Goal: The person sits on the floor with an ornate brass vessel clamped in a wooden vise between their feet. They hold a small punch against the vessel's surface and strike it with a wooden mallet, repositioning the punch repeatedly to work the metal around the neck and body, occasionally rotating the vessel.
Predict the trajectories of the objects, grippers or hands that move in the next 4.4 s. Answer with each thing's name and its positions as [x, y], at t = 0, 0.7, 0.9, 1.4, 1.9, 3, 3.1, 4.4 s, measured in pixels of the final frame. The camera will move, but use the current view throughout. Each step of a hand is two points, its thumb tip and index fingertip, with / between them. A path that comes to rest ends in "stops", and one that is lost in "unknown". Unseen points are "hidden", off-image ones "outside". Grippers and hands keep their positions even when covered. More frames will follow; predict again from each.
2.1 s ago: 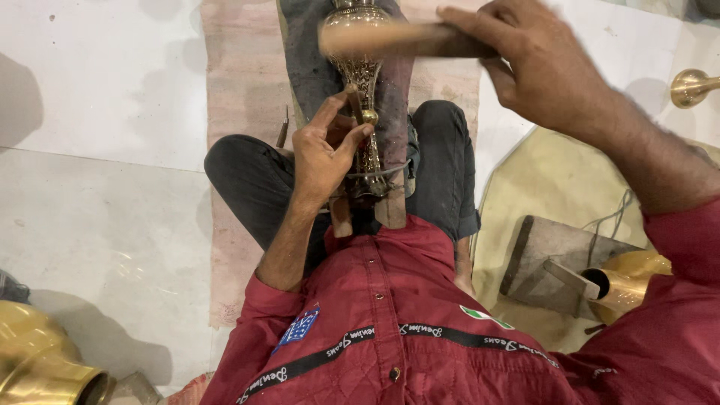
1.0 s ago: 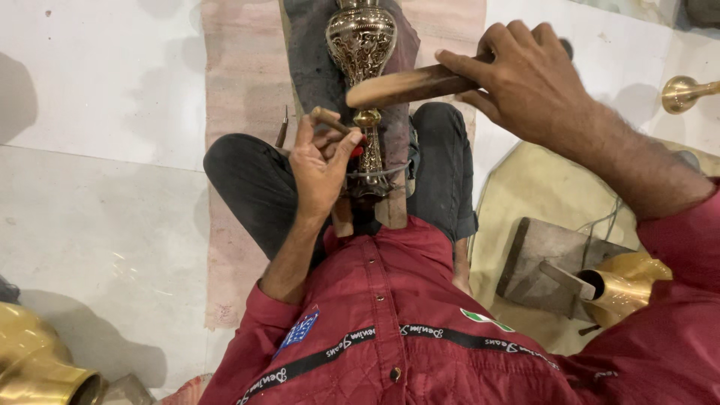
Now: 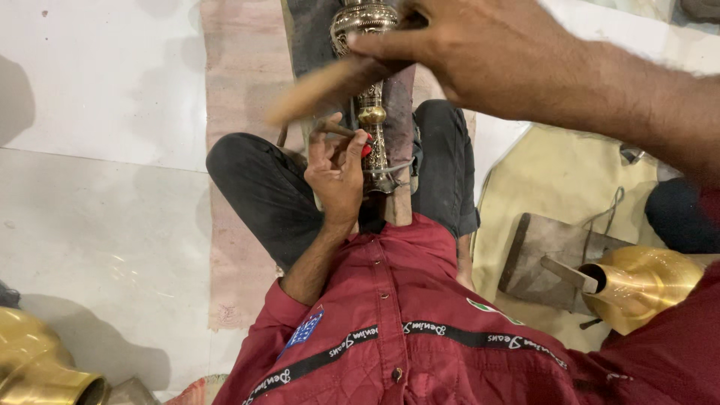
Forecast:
wooden mallet stick: [377, 62] [386, 50] [389, 55] [389, 59] [390, 53] [370, 42] [372, 45] [389, 32]
left hand: [359, 136]/[341, 117] [363, 134]/[339, 111] [362, 133]/[341, 112] [364, 133]/[342, 112] [365, 135]/[345, 111] [367, 134]/[349, 110] [367, 136]/[350, 110] [368, 135]/[354, 106]
right hand: [421, 55]/[359, 38] [427, 43]/[372, 26] [427, 52]/[372, 35] [419, 47]/[375, 28] [420, 45]/[380, 27] [421, 42]/[379, 15] [424, 42]/[380, 24] [430, 52]/[395, 15]

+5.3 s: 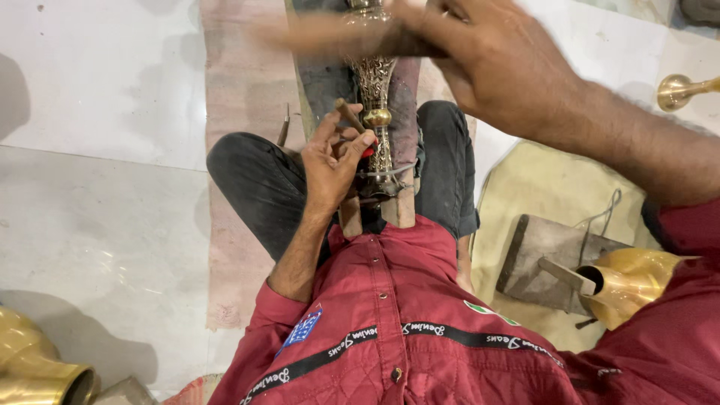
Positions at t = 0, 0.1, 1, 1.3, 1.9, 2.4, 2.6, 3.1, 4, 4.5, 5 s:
wooden mallet stick: [388, 36] [422, 55] [437, 111] [439, 119] [448, 118] [469, 125] [503, 125] [480, 134] [469, 130] [441, 125] [465, 82]
small punch with red band: [354, 121] [358, 125] [387, 132] [387, 129] [395, 135] [396, 139] [399, 138] [398, 139] [395, 134] [359, 137] [349, 144]
left hand: [371, 136]/[356, 105] [371, 138]/[356, 106] [386, 151]/[394, 116] [386, 149]/[389, 110] [387, 154]/[403, 122] [382, 154]/[402, 127] [385, 153]/[411, 125] [377, 148]/[408, 123] [384, 146]/[411, 123] [372, 148]/[362, 120] [361, 149]/[344, 125]
right hand: [453, 47]/[405, 30] [452, 50]/[412, 36] [453, 151]/[449, 104] [462, 152]/[452, 110] [475, 154]/[469, 109] [493, 150]/[503, 110] [491, 156]/[510, 108] [495, 159]/[498, 118] [483, 166]/[483, 125] [473, 152]/[452, 115] [487, 88]/[439, 74]

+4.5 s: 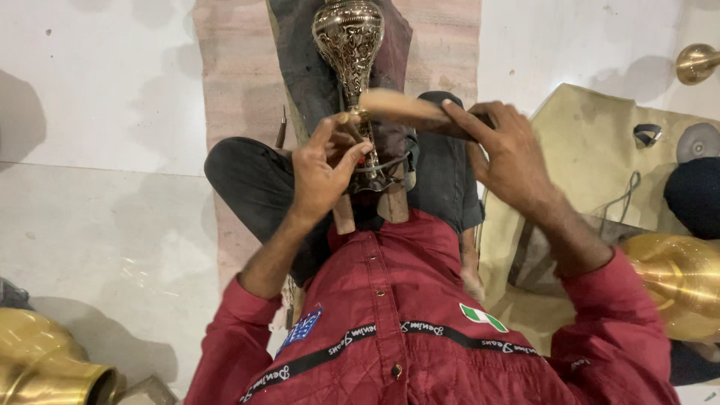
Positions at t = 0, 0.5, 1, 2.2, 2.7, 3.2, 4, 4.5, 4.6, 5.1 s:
wooden mallet stick: [439, 116] [458, 70] [394, 57] [414, 60] [401, 53] [431, 61] [426, 62] [435, 63] [429, 64] [447, 75]
small punch with red band: [356, 134] [345, 141] [348, 141] [351, 135] [351, 134] [353, 136] [351, 133] [344, 126] [333, 117] [357, 103]
left hand: [369, 144]/[357, 116] [359, 146]/[340, 122] [361, 146]/[339, 124] [364, 149]/[340, 119] [364, 148]/[345, 122] [368, 147]/[358, 131] [366, 146]/[354, 121] [359, 139]/[350, 111] [348, 130]/[332, 97] [363, 119]/[359, 78]
right hand: [475, 141]/[449, 104] [481, 75]/[431, 63] [439, 68]/[385, 42] [452, 60]/[408, 43] [447, 70]/[406, 30] [464, 66]/[414, 46] [455, 66]/[413, 40] [468, 69]/[431, 44] [463, 81]/[435, 45] [467, 85]/[444, 55]

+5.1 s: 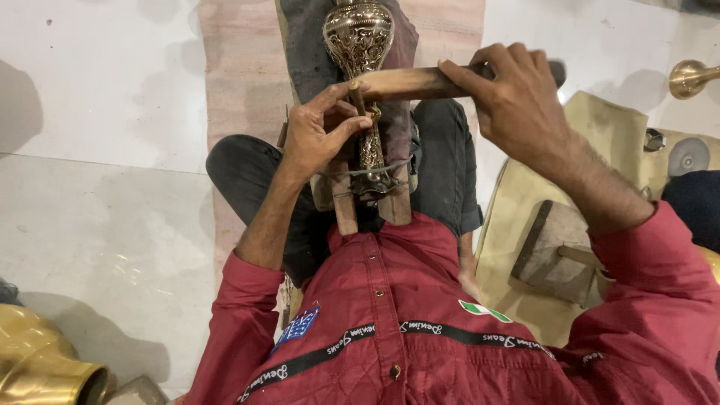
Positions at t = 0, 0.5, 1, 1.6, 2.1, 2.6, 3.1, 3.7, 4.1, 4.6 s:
wooden mallet stick: [450, 82] [465, 33] [459, 27] [440, 43] [446, 47] [451, 48] [452, 33] [460, 62] [439, 107] [444, 101]
small punch with red band: [360, 106] [363, 103] [364, 102] [364, 102] [365, 103] [364, 102] [363, 102] [364, 107] [370, 136] [372, 137]
left hand: [366, 122]/[363, 82] [369, 120]/[362, 82] [371, 123]/[364, 83] [370, 122]/[371, 86] [370, 121]/[368, 86] [372, 119]/[365, 80] [368, 121]/[369, 87] [362, 119]/[364, 84] [372, 154]/[379, 117] [374, 153]/[379, 119]
right hand: [470, 93]/[448, 62] [479, 71]/[467, 18] [478, 61]/[460, 10] [481, 61]/[460, 21] [483, 66]/[457, 33] [486, 57]/[456, 24] [486, 63]/[460, 24] [491, 76]/[461, 42] [462, 128]/[439, 93] [467, 119]/[443, 88]

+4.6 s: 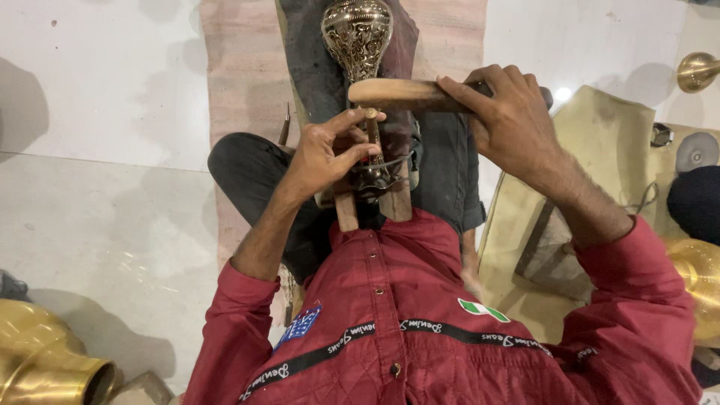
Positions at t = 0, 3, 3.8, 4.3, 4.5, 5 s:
wooden mallet stick: [446, 96] [375, 6] [393, 147] [411, 142] [434, 110] [422, 97]
small punch with red band: [372, 133] [319, 134] [349, 158] [328, 146] [333, 133] [355, 131]
left hand: [375, 150]/[380, 115] [331, 141]/[334, 138] [359, 159]/[351, 164] [339, 145]/[335, 150] [342, 143]/[338, 129] [366, 151]/[362, 114]
right hand: [468, 114]/[444, 83] [355, 33]/[379, 10] [389, 192]/[399, 153] [404, 176]/[403, 157] [426, 142]/[427, 125] [455, 124]/[436, 80]

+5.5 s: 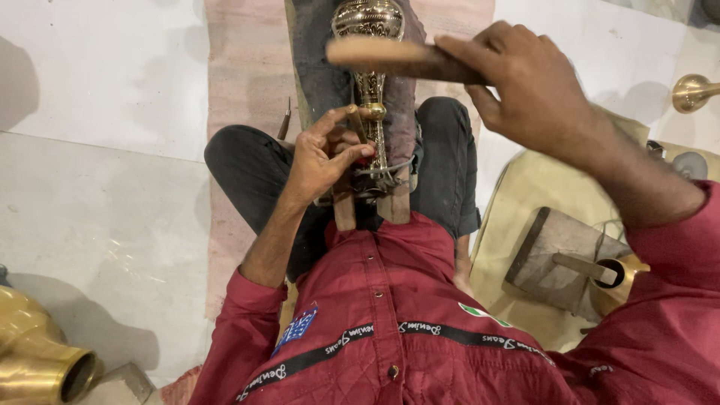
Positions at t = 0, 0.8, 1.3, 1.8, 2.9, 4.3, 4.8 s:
wooden mallet stick: [428, 62] [431, 56] [433, 40] [436, 28] [444, 61] [468, 100] [481, 114]
small punch with red band: [360, 129] [362, 129] [362, 127] [358, 127] [359, 129] [392, 129] [394, 131]
left hand: [364, 147]/[358, 107] [367, 147]/[361, 107] [365, 147]/[365, 107] [366, 146]/[359, 108] [362, 144]/[360, 109] [386, 151]/[398, 109] [388, 151]/[403, 109]
right hand: [470, 86]/[442, 42] [472, 74]/[440, 25] [466, 72]/[436, 38] [468, 64]/[449, 8] [466, 64]/[434, 31] [470, 142]/[472, 93] [483, 144]/[487, 99]

